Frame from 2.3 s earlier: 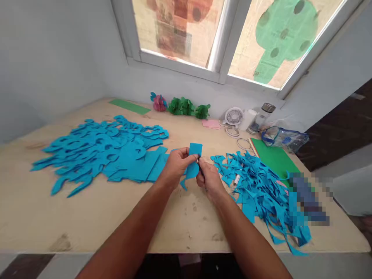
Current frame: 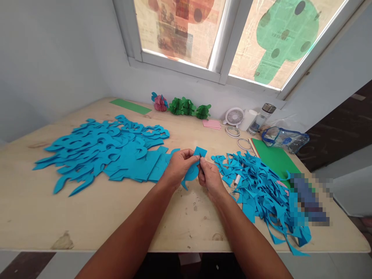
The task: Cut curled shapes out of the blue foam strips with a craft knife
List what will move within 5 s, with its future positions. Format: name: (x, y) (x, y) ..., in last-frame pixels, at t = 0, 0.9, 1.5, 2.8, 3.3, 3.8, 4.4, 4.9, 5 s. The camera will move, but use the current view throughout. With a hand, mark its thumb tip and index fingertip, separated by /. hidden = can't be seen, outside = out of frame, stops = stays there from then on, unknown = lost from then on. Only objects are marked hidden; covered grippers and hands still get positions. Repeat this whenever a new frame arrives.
blue foam strip: (194, 165) (193, 167) (191, 169) (192, 159) (195, 151) (196, 153) (187, 147) (190, 149) (190, 149)
small black snips: (201, 162) (200, 162) (200, 163) (203, 161) (212, 158) (218, 156) (201, 167) stops
left hand: (202, 158)/(200, 161) (201, 157)/(197, 161) (201, 156)/(197, 162) (195, 148)/(192, 152) (200, 156)/(196, 160) (203, 158)/(200, 162) (194, 149)/(192, 152) (198, 150)/(194, 159) (198, 151)/(194, 160)
right hand: (202, 157)/(202, 173) (201, 158)/(203, 174) (201, 157)/(197, 173) (194, 164)/(197, 168) (202, 159)/(206, 163) (208, 156)/(211, 159) (203, 157)/(194, 167) stops

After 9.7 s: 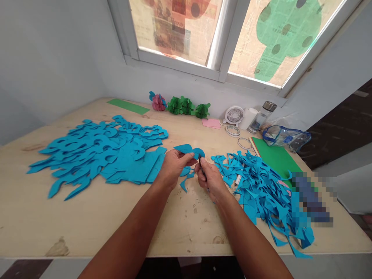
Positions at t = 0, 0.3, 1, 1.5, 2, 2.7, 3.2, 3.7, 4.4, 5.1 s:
blue foam strip: (191, 150) (193, 151) (201, 151) (199, 151) (199, 151) (199, 152) (197, 153) (198, 154) (198, 156) (200, 156)

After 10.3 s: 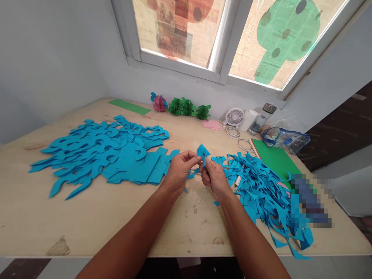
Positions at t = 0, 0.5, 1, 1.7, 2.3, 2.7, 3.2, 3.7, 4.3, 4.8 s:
blue foam strip: (203, 153) (202, 153) (203, 153) (200, 150) (201, 149) (196, 149) (194, 150) (199, 152) (204, 158) (207, 152)
small black snips: (204, 164) (204, 164) (205, 164) (204, 159) (204, 161) (215, 163) (209, 160) (213, 158) (215, 158) (216, 157)
left hand: (204, 157)/(200, 163) (205, 156)/(200, 162) (206, 156)/(202, 163) (203, 156)/(199, 160) (203, 157)/(199, 159) (200, 156)/(196, 156) (197, 154)/(194, 150) (207, 160)/(204, 159) (207, 162)/(202, 163) (205, 160)/(201, 161)
right hand: (206, 158)/(201, 171) (206, 157)/(201, 171) (207, 157)/(201, 171) (206, 157)/(202, 170) (204, 157)/(202, 171) (216, 153)/(212, 165) (201, 162)/(203, 165) (205, 159)/(206, 162) (207, 158)/(207, 162) (211, 156)/(208, 161)

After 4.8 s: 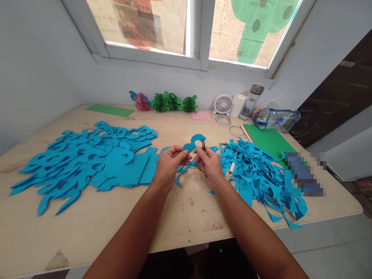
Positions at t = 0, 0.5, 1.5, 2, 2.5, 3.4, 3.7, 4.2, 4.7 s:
blue foam strip: (194, 143) (190, 143) (191, 143) (191, 143) (191, 143) (190, 145) (182, 139) (186, 139) (186, 139)
small black snips: (204, 147) (192, 157) (191, 157) (191, 157) (190, 156) (190, 157) (190, 153) (190, 156) (191, 157)
left hand: (192, 152)/(188, 154) (187, 149)/(185, 151) (188, 149)/(186, 153) (188, 150)/(186, 153) (187, 148)/(186, 152) (184, 151)/(180, 155) (181, 148)/(178, 152) (187, 151)/(184, 154) (188, 150)/(185, 153)
right hand: (198, 147)/(197, 153) (191, 148)/(189, 163) stops

